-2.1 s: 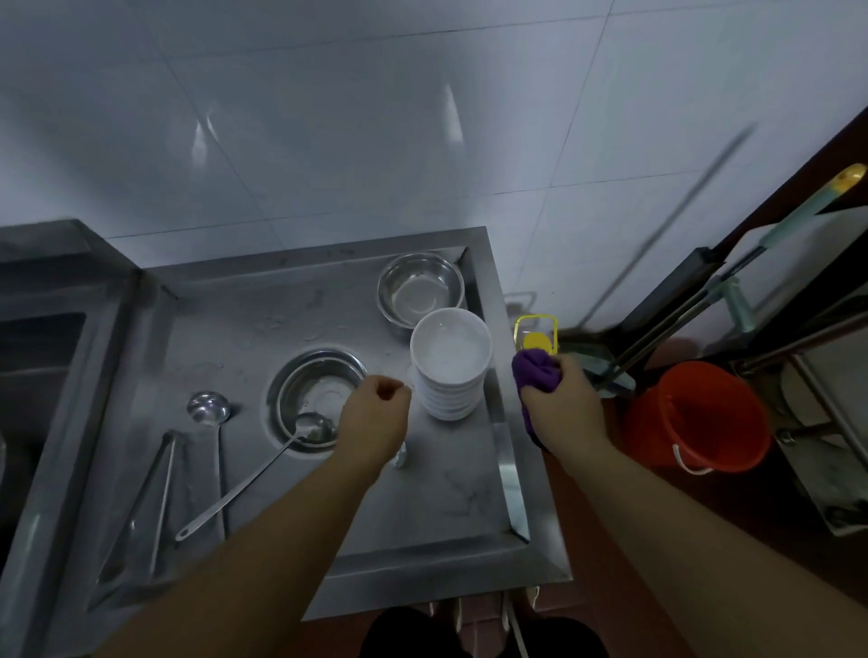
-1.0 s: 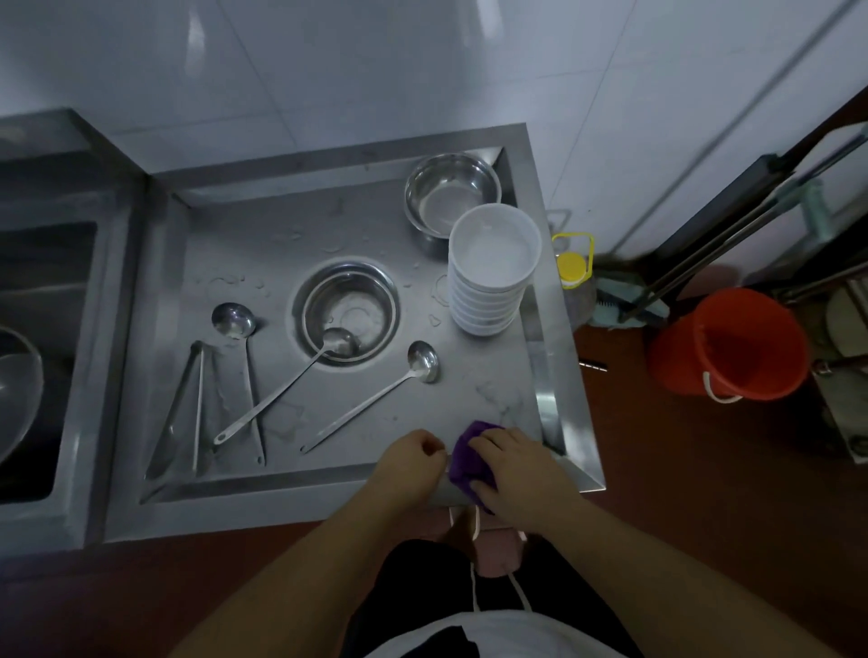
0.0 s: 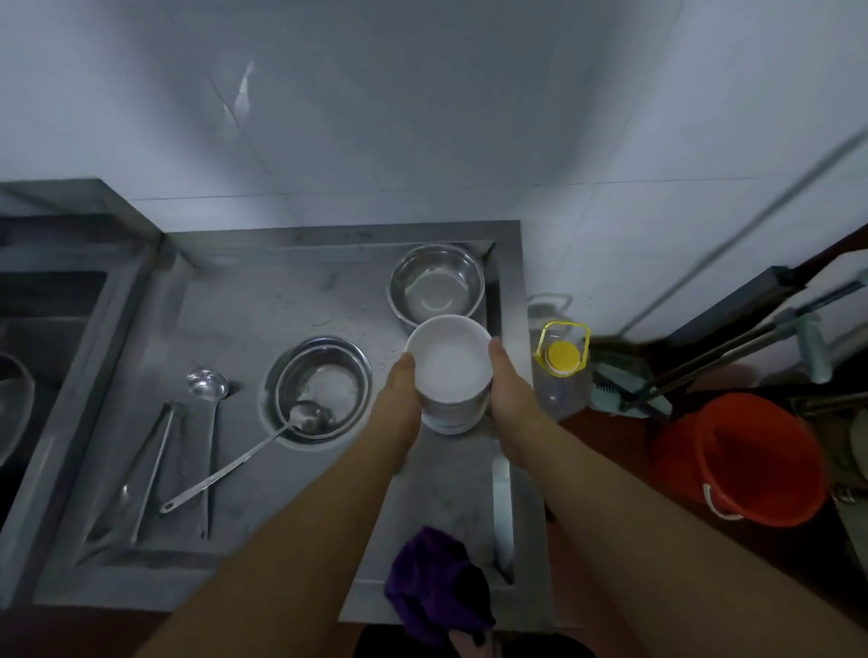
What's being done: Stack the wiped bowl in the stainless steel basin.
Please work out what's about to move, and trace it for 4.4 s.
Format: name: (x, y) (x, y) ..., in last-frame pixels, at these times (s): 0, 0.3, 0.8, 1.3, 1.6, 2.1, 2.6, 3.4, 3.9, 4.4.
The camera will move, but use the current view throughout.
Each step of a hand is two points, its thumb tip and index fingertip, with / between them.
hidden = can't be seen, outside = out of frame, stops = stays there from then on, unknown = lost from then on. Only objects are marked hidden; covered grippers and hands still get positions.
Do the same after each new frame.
taller stack of white bowls: (450, 365) (449, 366) (440, 345) (427, 256) (432, 257) (434, 265) (433, 280) stops
shorter stack of white bowls: (453, 419) (453, 419) (453, 419) (453, 419) (453, 419) (453, 419) (453, 419) (443, 343) (430, 230) (431, 235)
left hand: (407, 349)/(411, 363) (405, 350)/(424, 367) (390, 331)/(421, 344) (392, 246)/(409, 248) (397, 249)/(418, 256) (406, 259)/(422, 263) (411, 344)/(421, 358) (390, 312)/(408, 331) (383, 203)/(397, 231) (386, 210)/(403, 237)
right hand: (487, 334)/(463, 363) (490, 347)/(470, 364) (482, 320)/(455, 338) (460, 234)/(440, 250) (457, 240)/(441, 249) (455, 245)/(447, 259) (478, 333)/(471, 346) (484, 316)/(474, 324) (467, 201)/(457, 222) (468, 210)/(461, 227)

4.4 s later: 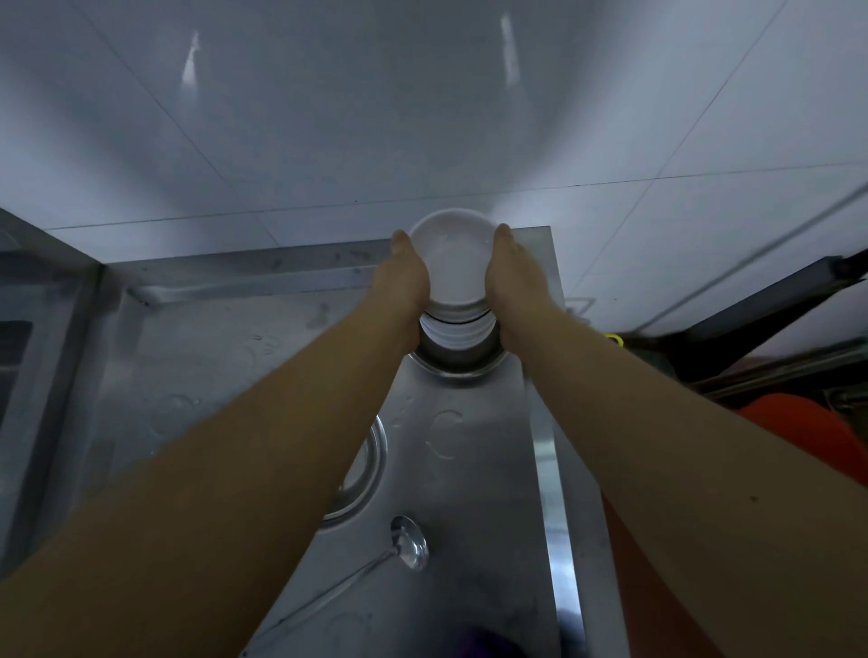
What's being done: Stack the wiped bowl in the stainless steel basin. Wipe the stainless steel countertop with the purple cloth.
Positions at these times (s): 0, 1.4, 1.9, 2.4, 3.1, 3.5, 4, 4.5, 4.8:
purple cloth: (486, 644) (486, 644) (486, 644) outside (433, 604) (305, 626) (500, 626) (530, 570) (493, 458)
steel ladle: (244, 544) (244, 544) (244, 544) (244, 544) (244, 544) (244, 544) (242, 546) (218, 562) (218, 562)
steel ladle: (353, 579) (353, 579) (353, 579) (332, 595) (310, 592) (221, 597) (207, 637) (194, 643) (170, 620)
left hand: (395, 235)/(417, 265) outside outside outside/(264, 634) (261, 623)/(273, 605) (217, 623)/(231, 614) (216, 643)/(216, 612) (250, 615)/(243, 586) (278, 613)/(274, 584)
right hand: (507, 228)/(490, 246) outside outside/(369, 624) outside/(486, 656) (385, 641)/(414, 587) outside/(265, 613) (458, 650)/(484, 599) (499, 598)/(520, 552) (453, 478)/(484, 444)

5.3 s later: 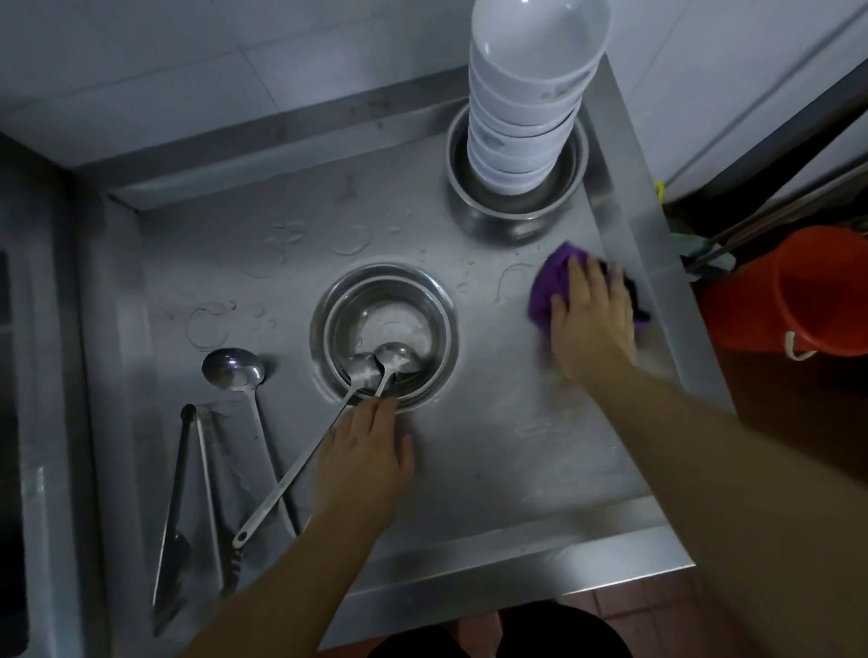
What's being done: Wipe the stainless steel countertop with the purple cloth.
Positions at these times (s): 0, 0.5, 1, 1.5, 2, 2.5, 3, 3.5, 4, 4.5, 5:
purple cloth: (576, 288) (496, 338) (464, 268) (571, 222) (491, 286) (449, 281) (371, 178) (389, 213) (248, 292) (203, 279) (204, 313)
left hand: (405, 431)/(389, 393) (416, 454)/(407, 425) (414, 466)/(409, 430) (420, 479)/(422, 452) (431, 470)/(433, 446) (405, 474)/(410, 452) (323, 436)/(326, 413) (316, 439)/(318, 412) (274, 445)/(280, 418) (239, 475)/(239, 447) (270, 487)/(273, 460)
right hand: (558, 294)/(576, 259) (486, 366)/(479, 326) (443, 283)/(451, 245) (568, 232)/(594, 202) (470, 304)/(469, 269) (433, 302)/(424, 267) (345, 186)/(357, 148) (370, 210)/(380, 176) (220, 310)/(201, 271) (164, 294)/(150, 252) (227, 300)/(220, 271)

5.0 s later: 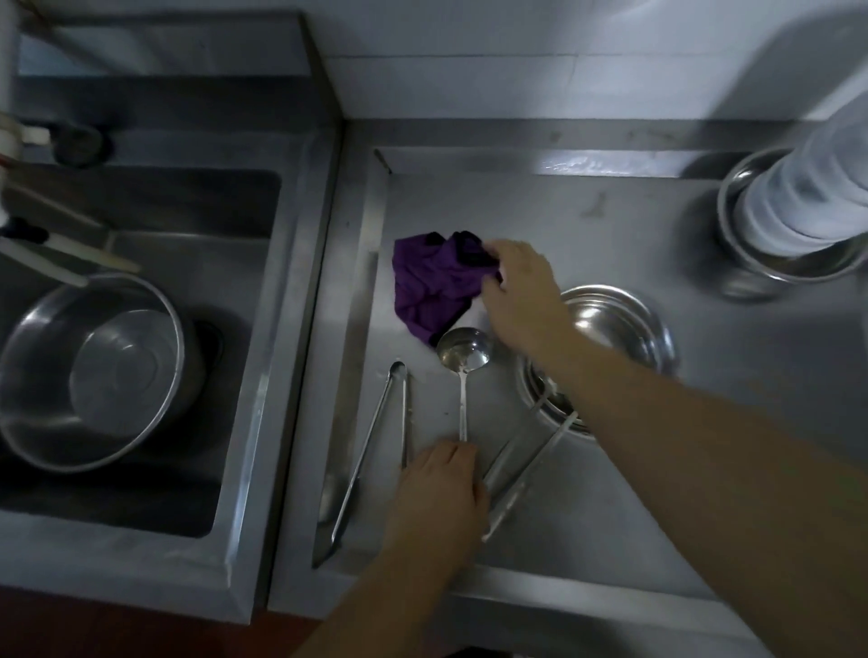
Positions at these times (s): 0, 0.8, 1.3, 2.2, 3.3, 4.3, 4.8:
steel ladle: (518, 434) (536, 434) (580, 440) (833, 502) (810, 481) (753, 489) (753, 489)
steel ladle: (545, 450) (551, 445) (567, 446) (816, 484) (823, 483) (790, 521) (790, 521)
steel ladle: (464, 407) (464, 407) (464, 407) (464, 407) (464, 407) (468, 414) (493, 400)
left hand: (481, 471)/(478, 445) (492, 472)/(498, 475) (537, 485)/(545, 488) (767, 546)/(766, 540) (765, 535)/(753, 520) (422, 465)/(366, 435) (419, 456)/(372, 437)
right hand: (491, 279)/(487, 250) (543, 460)/(535, 475) (563, 468)/(548, 467) (763, 514)/(735, 528) (799, 511)/(775, 526) (461, 440)/(468, 444) (484, 437)/(486, 451)

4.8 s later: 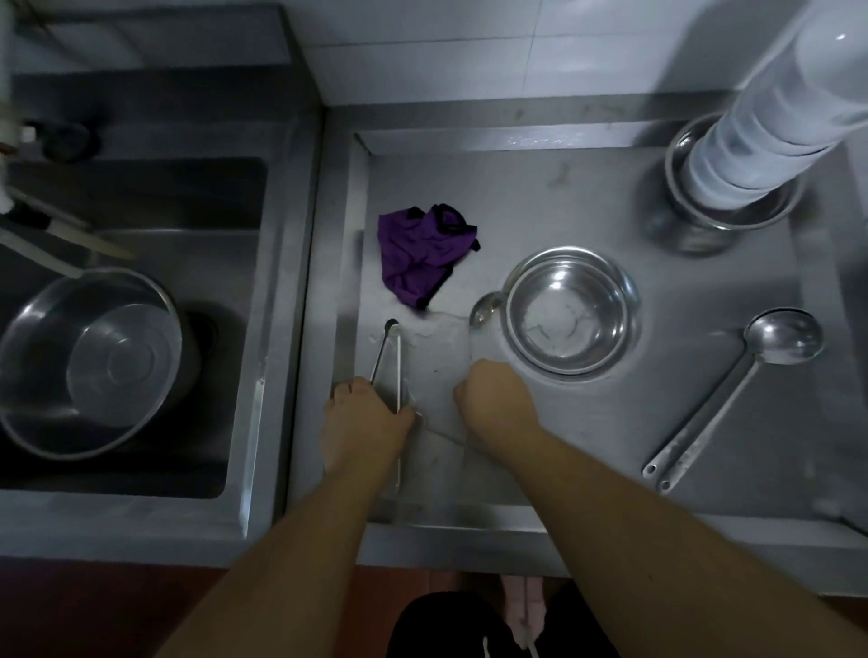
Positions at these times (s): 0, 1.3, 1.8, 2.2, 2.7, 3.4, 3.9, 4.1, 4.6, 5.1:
purple cloth: (423, 252) (423, 252) (423, 252) (423, 252) (423, 252) (396, 261) (473, 374) (472, 282) (492, 450) (398, 435)
steel ladle: (477, 355) (717, 393) (708, 394) (728, 401) (738, 398) stops
steel tongs: (384, 391) (619, 405) (662, 394) (684, 392) (697, 382) stops
left hand: (413, 405)/(369, 393) (660, 440)/(613, 409) (702, 419)/(655, 381) (719, 412)/(663, 377) (514, 374)/(495, 353) (330, 324)/(339, 318) (372, 315)/(381, 307) (375, 328)/(385, 320) (392, 343)/(393, 335) (359, 356)/(364, 347)
right hand: (471, 384)/(473, 397) (742, 407)/(728, 402) (739, 400)/(727, 407) (780, 388)/(772, 414) (552, 322)/(555, 308) (363, 278)/(368, 245) (448, 405)/(439, 370) (436, 295)/(442, 262) (469, 474)/(460, 435) (368, 467)/(358, 429)

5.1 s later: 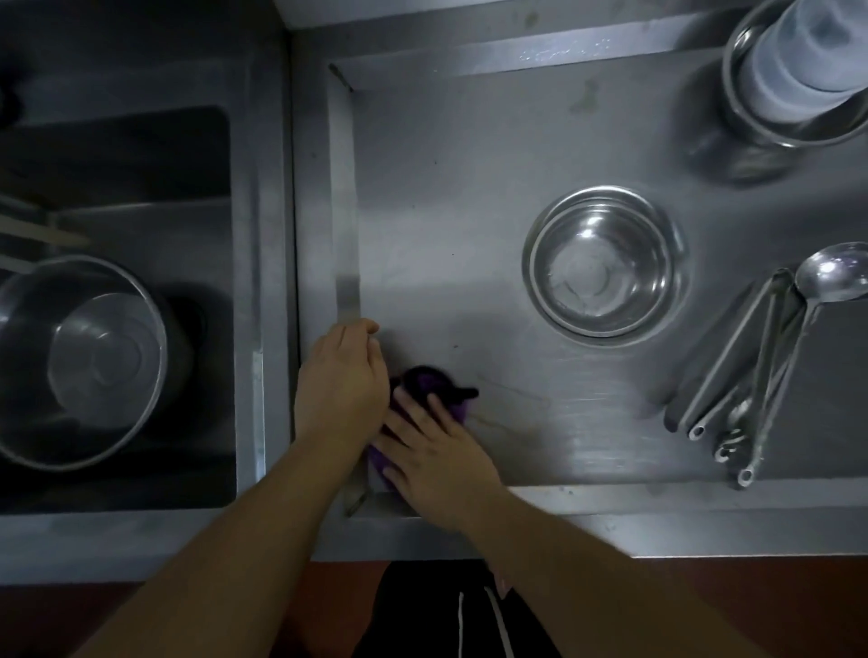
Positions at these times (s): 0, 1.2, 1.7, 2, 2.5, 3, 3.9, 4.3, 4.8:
purple cloth: (418, 421) (539, 213) (565, 265) (549, 272) (571, 238) (575, 247) (610, 274) (617, 263) (719, 252)
shallow steel bowl: (601, 266) (601, 266) (634, 278) (632, 273) (625, 265) (636, 267) (603, 265) (611, 246) (593, 263)
left hand: (366, 343)/(370, 331) (403, 350)/(401, 335) (474, 340)/(466, 325) (593, 390)/(599, 340) (570, 286)/(578, 254) (572, 284)/(584, 250) (562, 249)/(596, 246) (569, 251)/(618, 227) (550, 291)/(554, 222)
right hand: (389, 460)/(374, 420) (500, 213)/(515, 172) (536, 251)/(562, 240) (538, 256)/(566, 232) (636, 296)/(628, 295) (624, 301)/(621, 311) (621, 306)/(599, 293) (644, 249)/(616, 246) (705, 234)/(705, 231)

